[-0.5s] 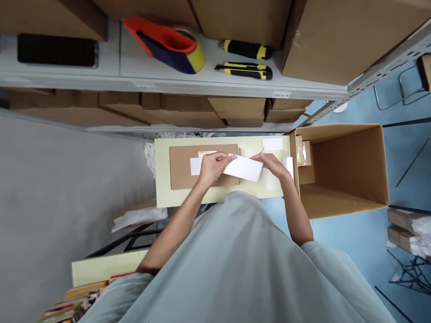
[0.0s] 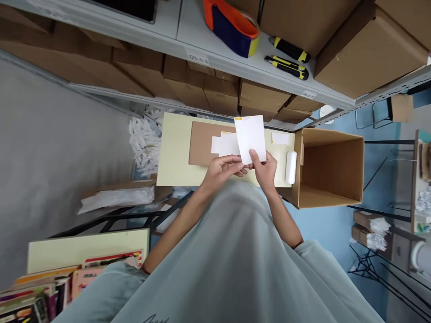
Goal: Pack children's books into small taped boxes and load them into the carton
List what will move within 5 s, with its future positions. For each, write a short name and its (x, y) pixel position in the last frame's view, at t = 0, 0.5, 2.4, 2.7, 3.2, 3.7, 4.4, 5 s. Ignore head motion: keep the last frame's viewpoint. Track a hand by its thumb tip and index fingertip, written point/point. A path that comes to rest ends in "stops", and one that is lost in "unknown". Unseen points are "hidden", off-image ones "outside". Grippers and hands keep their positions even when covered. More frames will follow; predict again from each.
white shipping label with yellow mark: (251, 139) (231, 143) (210, 153) (204, 145) (224, 152) (228, 155) (227, 160) (224, 164)
left hand: (248, 165)/(245, 165) (221, 176)/(218, 176) (108, 109)/(114, 113) (191, 144)/(198, 150) (214, 149)/(211, 152) (220, 153)/(216, 156) (219, 159)/(214, 161) (216, 157)/(215, 156)
right hand: (250, 148)/(250, 158) (227, 155)/(229, 161) (216, 154)/(221, 161) (207, 158)/(206, 159) (215, 171)/(214, 174) (238, 156)/(240, 160) (237, 163)/(239, 164) (229, 166)/(231, 170)

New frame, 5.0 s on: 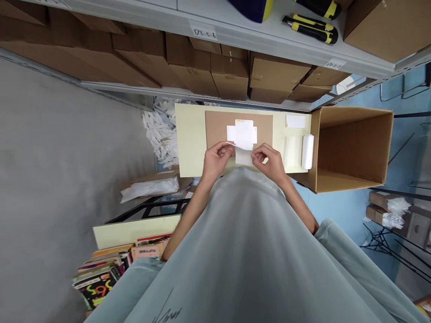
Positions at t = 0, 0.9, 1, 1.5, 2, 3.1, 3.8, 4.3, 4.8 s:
white shipping label with yellow mark: (244, 153) (245, 134) stops
left hand: (235, 146)/(233, 145) (235, 134)/(234, 136) (235, 133)/(235, 134) (235, 134)/(235, 136) (235, 135)/(235, 137) (235, 135)/(236, 138) (234, 134)/(236, 132) (243, 143)/(239, 128) (237, 130)/(236, 122)
right hand: (251, 155)/(252, 159) (253, 135)/(254, 136) (253, 133)/(254, 135) (254, 134)/(254, 135) (255, 136)/(255, 137) (256, 135)/(255, 138) (256, 134)/(255, 137) (250, 143)/(251, 131) (254, 131)/(254, 123)

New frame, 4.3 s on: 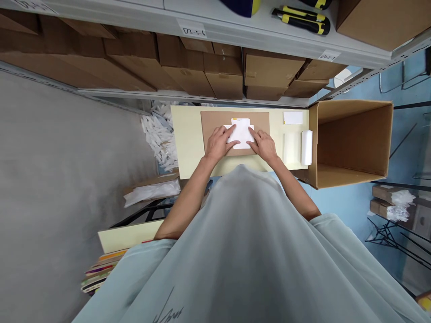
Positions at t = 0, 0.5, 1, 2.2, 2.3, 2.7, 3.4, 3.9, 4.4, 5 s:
small taped cardboard box: (235, 134) (235, 134) (235, 134) (235, 134) (235, 134) (235, 134) (242, 146) (241, 158) (258, 159) (366, 165)
white shipping label with yellow mark: (241, 134) (241, 135) (241, 135) (241, 135) (241, 135) (241, 135) (243, 122) (259, 133) (275, 143) (392, 158)
left hand: (240, 142)/(235, 126) (233, 129)/(232, 121) (242, 143)/(239, 130) (242, 147)/(243, 134) (241, 147)/(242, 133) (234, 145)/(226, 132) (212, 148)/(205, 139) (214, 155)/(212, 152) (238, 153)/(231, 146) (367, 168)/(374, 151)
right hand: (247, 142)/(248, 129) (251, 129)/(251, 121) (244, 142)/(240, 130) (244, 149)/(241, 137) (245, 144)/(243, 131) (252, 146)/(255, 134) (271, 145)/(272, 137) (267, 158)/(268, 155) (284, 175)/(285, 166) (372, 193)/(366, 179)

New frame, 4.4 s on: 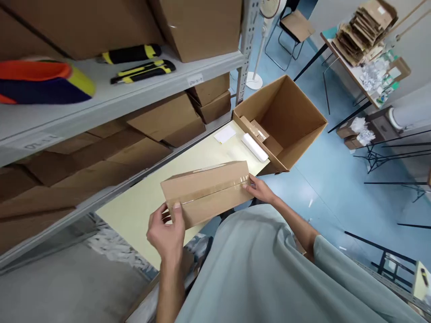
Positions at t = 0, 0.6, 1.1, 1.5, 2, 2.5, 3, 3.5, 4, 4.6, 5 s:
small taped cardboard box: (207, 192) (291, 128) (311, 120) (289, 119) (260, 122) (258, 123) (258, 123) (259, 125) (273, 122) (265, 127) (265, 127)
white shipping label with yellow mark: (209, 168) (302, 109) hidden hidden hidden hidden hidden hidden hidden hidden hidden
left hand: (177, 205)/(170, 203) (285, 131)/(278, 116) (310, 117)/(301, 106) (283, 114)/(276, 106) (258, 115)/(251, 113) (271, 133)/(267, 132) (265, 125)/(261, 123) (259, 111)/(255, 112) (272, 112)/(270, 111) (267, 125)/(265, 122) (276, 130)/(275, 129)
right hand: (241, 186)/(240, 176) (315, 142)/(307, 135) (322, 140)/(321, 139) (297, 129)/(296, 131) (267, 130)/(266, 131) (273, 133)/(272, 135) (272, 132)/(271, 135) unknown

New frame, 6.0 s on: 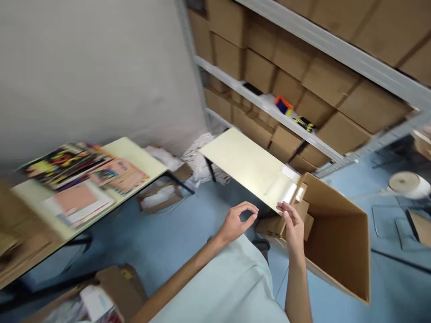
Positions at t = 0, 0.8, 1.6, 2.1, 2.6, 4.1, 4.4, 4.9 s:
black children's book with 365 on the cover: (57, 163) (57, 163) (57, 163) (52, 170) (46, 175) (226, 151) (232, 147) (231, 133)
left hand: (257, 214)/(257, 217) (36, 201)/(45, 210) outside (41, 192)/(48, 192) (30, 201)/(31, 200) (213, 137)/(216, 143) (222, 136)/(225, 144) (224, 132)/(225, 131)
right hand: (284, 211)/(281, 203) (67, 164)/(75, 165) outside/(5, 146) (53, 159)/(63, 158) (33, 167)/(61, 170) (232, 147)/(235, 152) (238, 144)/(240, 150) (222, 124)/(230, 129)

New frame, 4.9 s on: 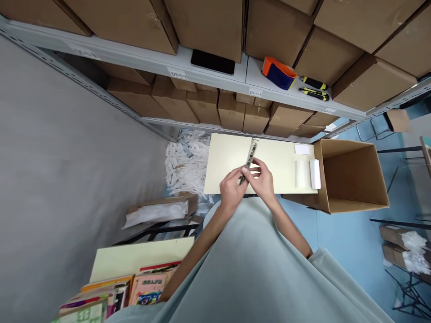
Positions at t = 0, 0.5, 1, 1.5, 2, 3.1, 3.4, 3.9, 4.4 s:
black children's book with 365 on the cover: (249, 161) (250, 160) (265, 146) (273, 149) (260, 144) (259, 150) (267, 150) (261, 151) (261, 149)
left hand: (251, 175)/(248, 170) (238, 165)/(238, 164) (265, 161)/(261, 155) (261, 156)/(260, 158) (261, 158)/(257, 155) (260, 163)/(257, 159) (260, 163)/(254, 151) (257, 159)/(253, 159) (263, 169)/(260, 159)
right hand: (243, 168)/(248, 162) (261, 160)/(257, 160) (259, 155)/(259, 149) (283, 148)/(275, 148) (262, 153)/(262, 148) (255, 160)/(257, 155) (271, 148)/(267, 151) (271, 148)/(269, 147) (259, 151)/(258, 151)

